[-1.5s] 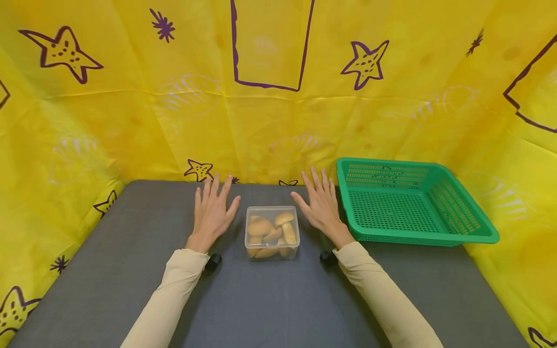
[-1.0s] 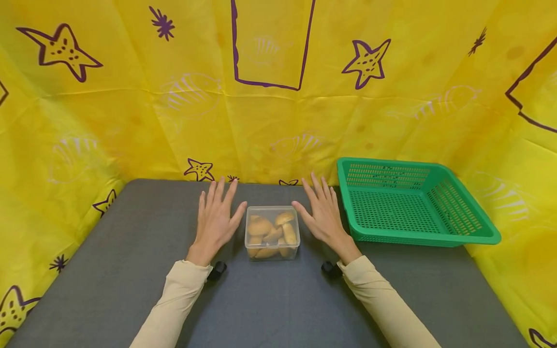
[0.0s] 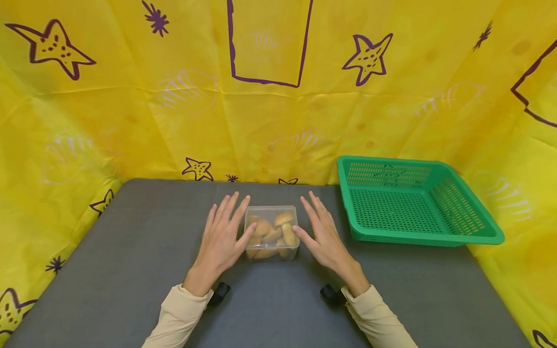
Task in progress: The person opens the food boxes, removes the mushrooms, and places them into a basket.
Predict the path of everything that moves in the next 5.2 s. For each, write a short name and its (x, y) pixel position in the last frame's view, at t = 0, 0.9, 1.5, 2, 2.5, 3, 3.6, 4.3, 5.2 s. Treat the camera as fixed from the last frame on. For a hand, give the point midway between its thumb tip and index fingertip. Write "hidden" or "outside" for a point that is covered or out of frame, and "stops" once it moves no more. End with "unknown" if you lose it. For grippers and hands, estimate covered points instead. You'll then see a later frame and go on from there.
left hand: (248, 212) (271, 241) (273, 244) (273, 245) (272, 244) (272, 246) (271, 245) (272, 247) (261, 237)
right hand: (294, 213) (283, 232) stops

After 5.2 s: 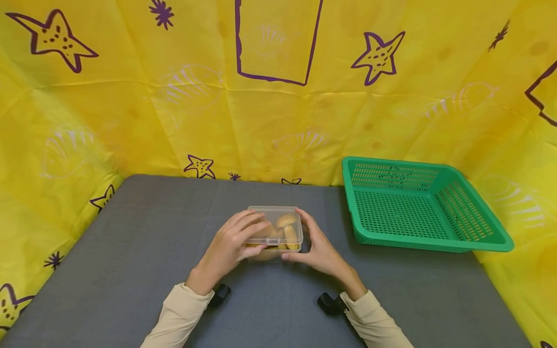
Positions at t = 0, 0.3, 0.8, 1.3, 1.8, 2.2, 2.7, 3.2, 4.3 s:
left hand: (264, 238) (257, 233) (250, 227) (247, 220) (248, 219) (249, 228) stops
right hand: (286, 232) (288, 231) (291, 236) (289, 233) (289, 228) (289, 227) (289, 220) (287, 216) (261, 226)

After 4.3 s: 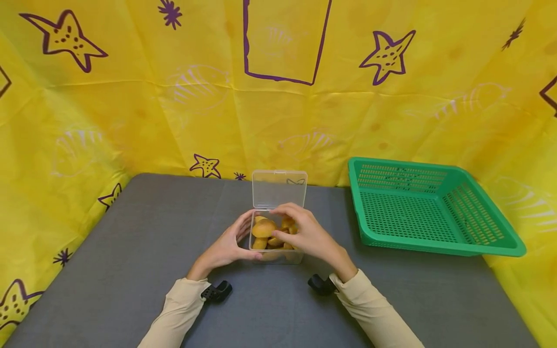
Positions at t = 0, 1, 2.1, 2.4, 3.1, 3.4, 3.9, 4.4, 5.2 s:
yellow mushroom with round cap: (263, 232) (263, 233) (266, 223) (276, 216) (330, 205) (347, 203) (368, 204) (388, 206) (390, 220)
right hand: (267, 226) (254, 232) (262, 220) (273, 214) (330, 202) (348, 200) (370, 202) (389, 205) (390, 218)

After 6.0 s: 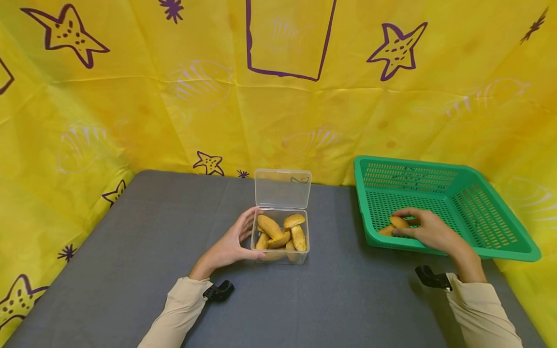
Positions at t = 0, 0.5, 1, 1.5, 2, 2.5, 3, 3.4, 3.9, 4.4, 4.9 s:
yellow mushroom with pale stem: (297, 230) (297, 230) (297, 230) (297, 230) (297, 230) (297, 230) (297, 230) (297, 230) (295, 235) (289, 228) (282, 233)
right hand: (390, 224) (391, 226) (386, 214) (368, 210) (346, 212) (312, 218) (294, 223) (288, 225) (286, 226) (284, 216) (277, 222)

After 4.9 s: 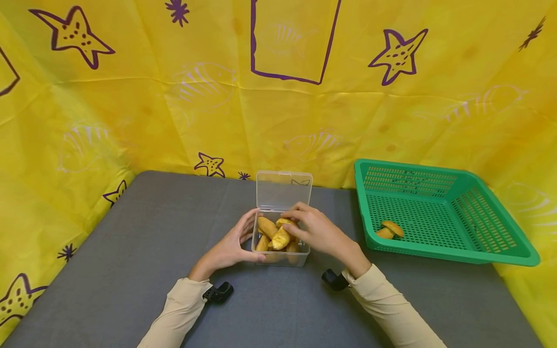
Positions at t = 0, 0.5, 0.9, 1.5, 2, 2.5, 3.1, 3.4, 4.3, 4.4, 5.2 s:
yellow mushroom with pale stem: (283, 234) (284, 236) (284, 238) (296, 222) (329, 208) (361, 205) (385, 204) (391, 206) (384, 216) (383, 215) (376, 218)
right hand: (278, 224) (280, 229) (281, 233) (294, 219) (330, 204) (363, 202) (389, 201) (396, 202) (381, 213) stops

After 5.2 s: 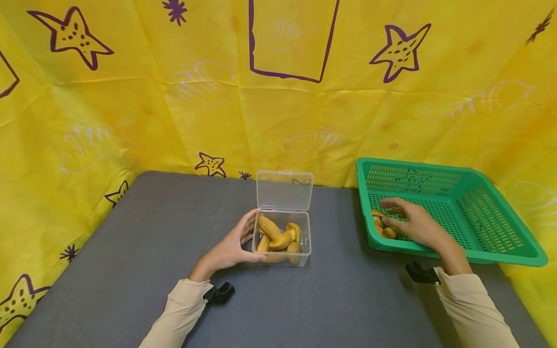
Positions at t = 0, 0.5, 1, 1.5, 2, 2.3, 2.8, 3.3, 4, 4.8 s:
yellow mushroom with flat cap: (274, 233) (274, 233) (274, 233) (274, 233) (274, 233) (274, 233) (274, 233) (274, 233) (278, 227) (317, 212)
right hand: (380, 211) (372, 202) (347, 205) (316, 212) (289, 221) (278, 227) (268, 234) (267, 238) (273, 233) (312, 218)

